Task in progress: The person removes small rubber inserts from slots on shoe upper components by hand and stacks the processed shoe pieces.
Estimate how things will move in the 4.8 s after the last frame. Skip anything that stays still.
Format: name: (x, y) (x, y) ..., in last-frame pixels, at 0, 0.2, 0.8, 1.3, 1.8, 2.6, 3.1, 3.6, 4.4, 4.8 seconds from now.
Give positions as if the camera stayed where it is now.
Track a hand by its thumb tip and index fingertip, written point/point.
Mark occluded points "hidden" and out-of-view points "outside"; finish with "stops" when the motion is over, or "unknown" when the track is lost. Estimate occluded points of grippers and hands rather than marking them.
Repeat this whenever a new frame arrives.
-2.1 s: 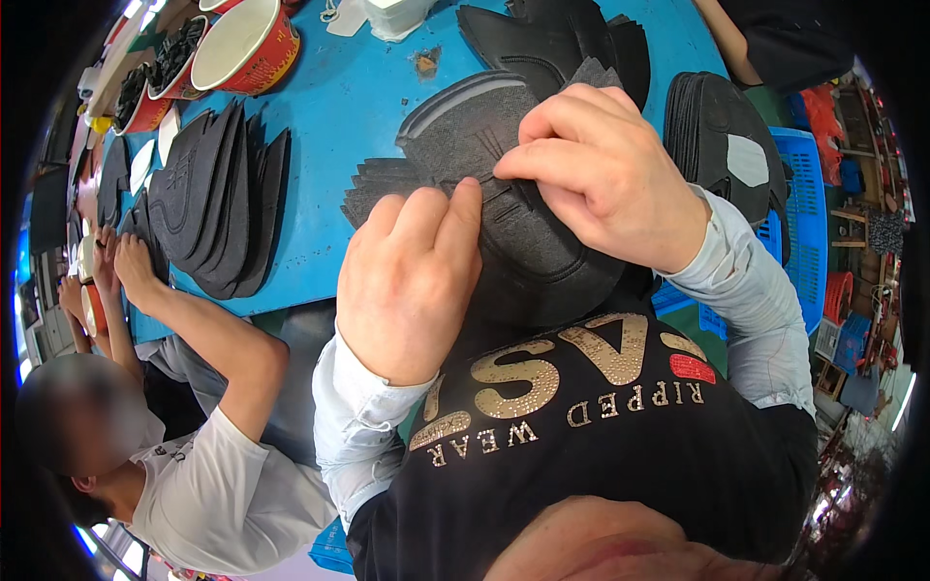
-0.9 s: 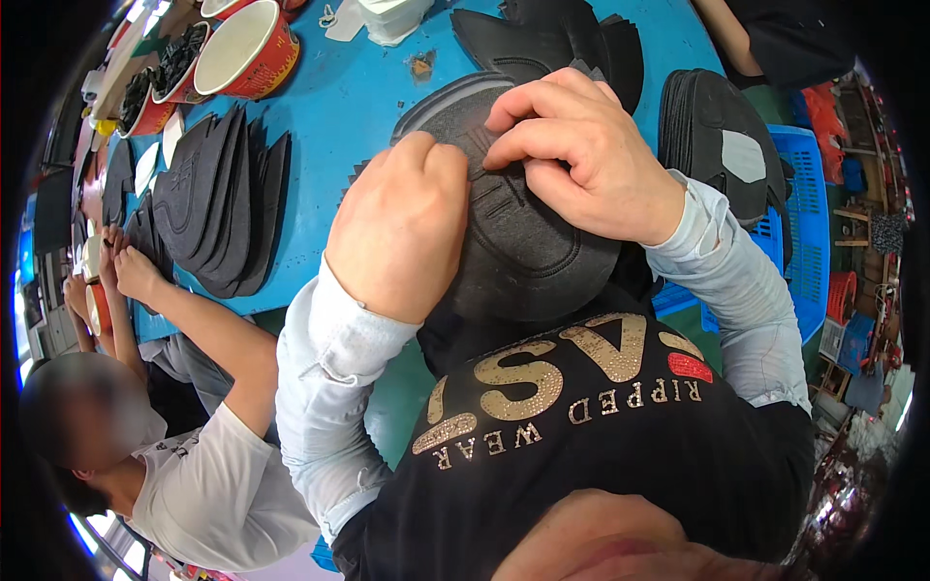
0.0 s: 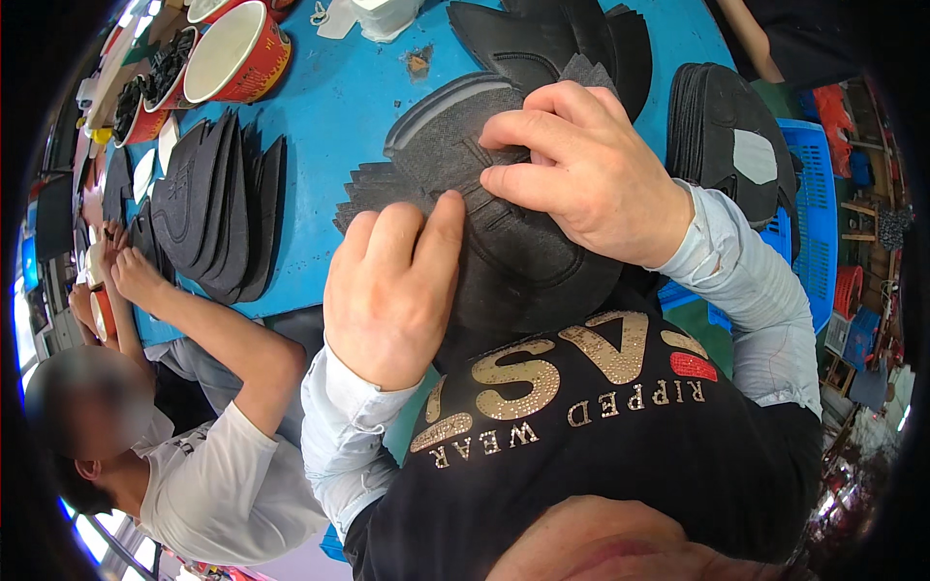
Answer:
dark grey shoe upper piece: (491, 200) (491, 200) (491, 200) (491, 200) (491, 200) (501, 198) (539, 126) (584, 25) stops
dark grey shoe upper piece: hidden hidden hidden hidden hidden hidden (504, 228) (504, 228) (500, 192) (488, 189)
left hand: (435, 252)/(455, 199) (432, 253)/(451, 200) (422, 242)/(449, 197) (410, 228)/(408, 185) (324, 237)/(345, 210) (346, 323)/(335, 307) (386, 321)/(376, 307) (395, 309)/(378, 284) (309, 254)/(335, 264) (453, 301)/(464, 293)
right hand: (523, 187)/(513, 186) (522, 186)/(508, 184) (520, 173)/(494, 172) (558, 130)/(501, 132) (445, 279)/(436, 245) (590, 316)/(563, 273) (710, 166)/(697, 121) (630, 82)/(613, 74) (616, 104)/(618, 101) (609, 98)/(611, 93)

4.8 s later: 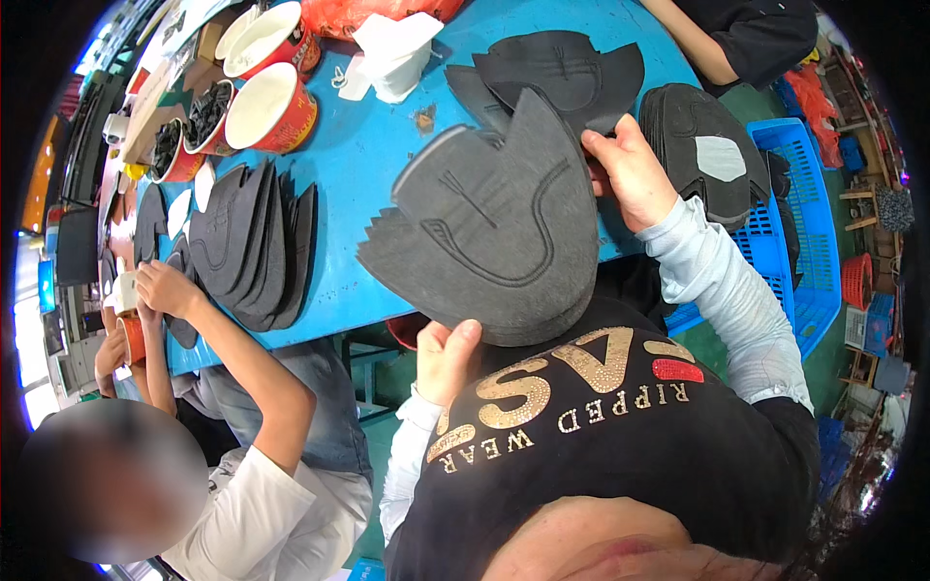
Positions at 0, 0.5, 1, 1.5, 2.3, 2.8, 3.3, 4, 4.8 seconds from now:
dark grey shoe upper piece: (561, 76) (538, 88) (532, 80) (541, 73) (541, 85) stops
dark grey shoe upper piece: (487, 218) (448, 235) (447, 223) stops
stack of grey shoe uppers: (487, 232) (451, 247) (448, 234) stops
pile of black shoe uppers: (487, 99) (487, 99) (487, 99) (544, 94) stops
bunch of small black rubber inserts: hidden hidden hidden hidden (447, 267) (453, 234) (508, 201) (541, 286) hidden
thin black rubber insert: hidden hidden hidden hidden hidden hidden (442, 267) (498, 307) (461, 219)
left hand: (466, 321)/(476, 317) (416, 324)/(433, 337) (387, 348)/(398, 339) (417, 333)/(428, 327) (340, 264)/(428, 195) (443, 259)/(442, 210) (439, 279)/(438, 241) (501, 323)/(497, 295) (456, 279)/(459, 242)
right hand: (582, 132)/(584, 127) (579, 139)/(570, 138) (575, 162)/(563, 125) (601, 129)/(584, 105) (493, 282)/(489, 246) (480, 227)/(457, 222) (520, 195)/(489, 165) (514, 315)/(511, 302) (493, 211)/(492, 200)

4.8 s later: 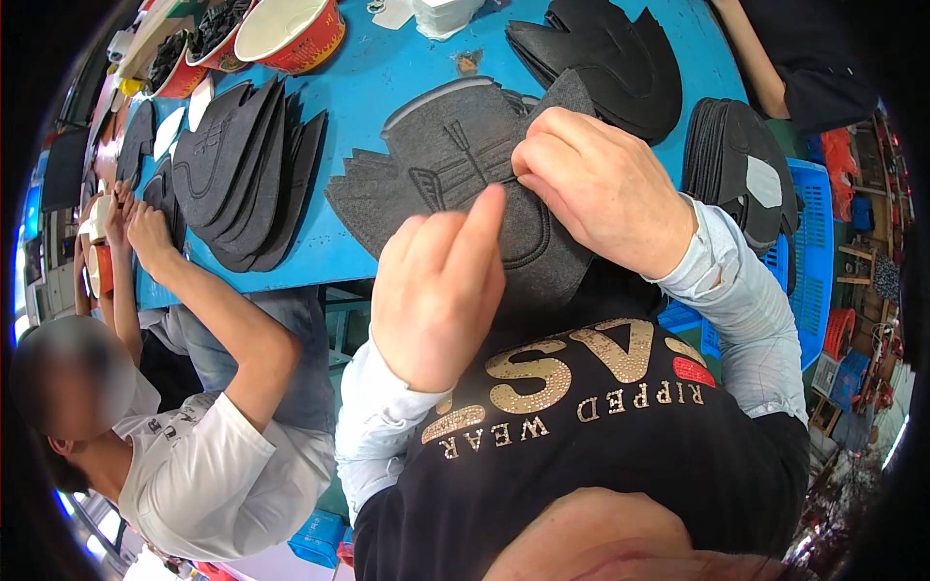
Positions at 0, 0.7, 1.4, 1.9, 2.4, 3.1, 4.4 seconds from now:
left hand: (481, 246)/(498, 205) (487, 262)/(483, 225) (519, 330)/(485, 293) (454, 256)/(458, 237) (451, 254)/(465, 203) (417, 255)/(423, 232) (519, 247)/(521, 217)
right hand: (538, 179)/(541, 166) (576, 203)/(558, 177) (555, 311)/(562, 280) (497, 192)/(492, 185) (515, 191)/(505, 177) (579, 160)/(558, 137) (544, 244)/(552, 221)

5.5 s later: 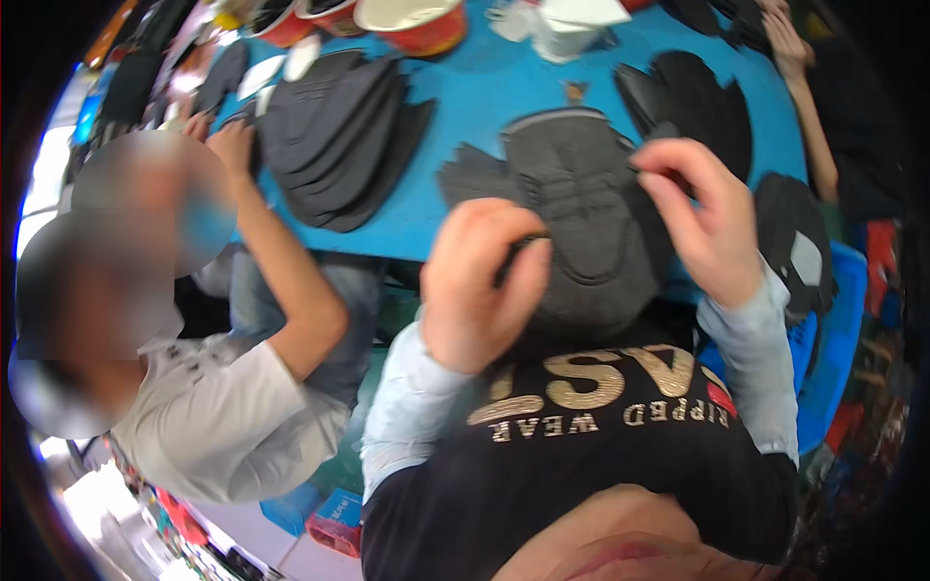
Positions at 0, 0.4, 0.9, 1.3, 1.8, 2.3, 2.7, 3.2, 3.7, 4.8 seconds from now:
left hand: (535, 250)/(533, 232) (530, 257)/(543, 231) (565, 231)/(592, 196) (568, 227)/(588, 196) (585, 272)/(569, 248) (563, 266)/(556, 247) (536, 230)/(547, 211) (533, 231)/(550, 210) (560, 214)/(584, 181) (584, 296)/(576, 277)
right hand: (646, 187)/(646, 176) (617, 197)/(615, 187) (620, 194)/(615, 185) (643, 207)/(632, 191) (605, 272)/(608, 244) (614, 267)/(621, 242) (623, 175)/(613, 165) (607, 176)/(601, 168) (621, 185)/(615, 172) (599, 296)/(597, 266)

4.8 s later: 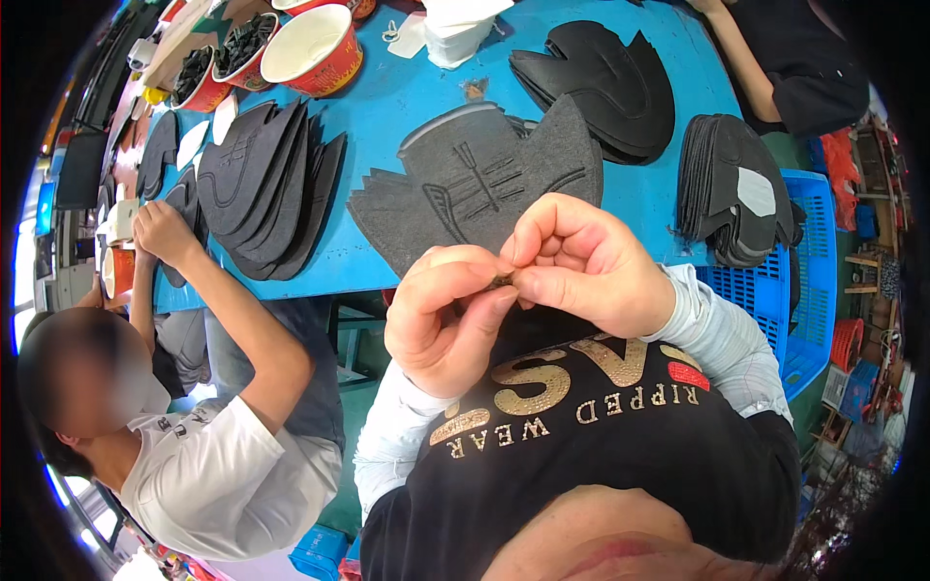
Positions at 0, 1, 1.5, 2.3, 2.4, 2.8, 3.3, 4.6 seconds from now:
bunch of small black rubber inserts: hidden (529, 228) hidden hidden hidden hidden (554, 227) hidden
left hand: (508, 290)/(484, 274) (467, 261)/(457, 244) (449, 251)/(447, 235) (450, 247)/(458, 219) (449, 246)/(457, 218) (437, 232)/(447, 217) (469, 270)/(466, 244) (450, 242)/(460, 206)
right hand: (519, 286)/(511, 257) (483, 247)/(492, 219) (487, 177)/(488, 161) (503, 181)/(492, 173) (502, 189)/(494, 183) (514, 183)/(496, 173) (516, 250)/(515, 215) (516, 196)/(500, 187)

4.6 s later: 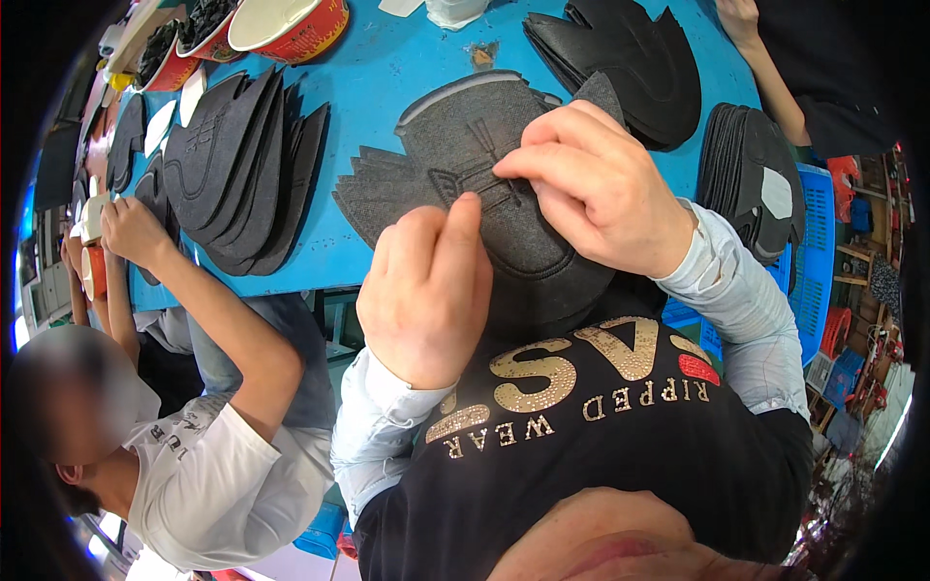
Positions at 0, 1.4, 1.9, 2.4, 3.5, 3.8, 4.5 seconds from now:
dark grey shoe upper piece: (497, 183) (497, 183) (497, 183) (516, 196) outside (632, 51) (628, 59)
left hand: (456, 238)/(471, 198) (451, 232)/(471, 191) (428, 237)/(450, 202) (357, 344)/(351, 287) (517, 276)/(509, 206) (511, 300)/(509, 255) (545, 306)/(547, 278)
right hand: (536, 187)/(519, 177) (525, 200)/(507, 189) (561, 218)/(541, 204) (561, 318)/(568, 304) (748, 62)/(727, 58) (694, 106)/(679, 103) (567, 304)/(584, 270)

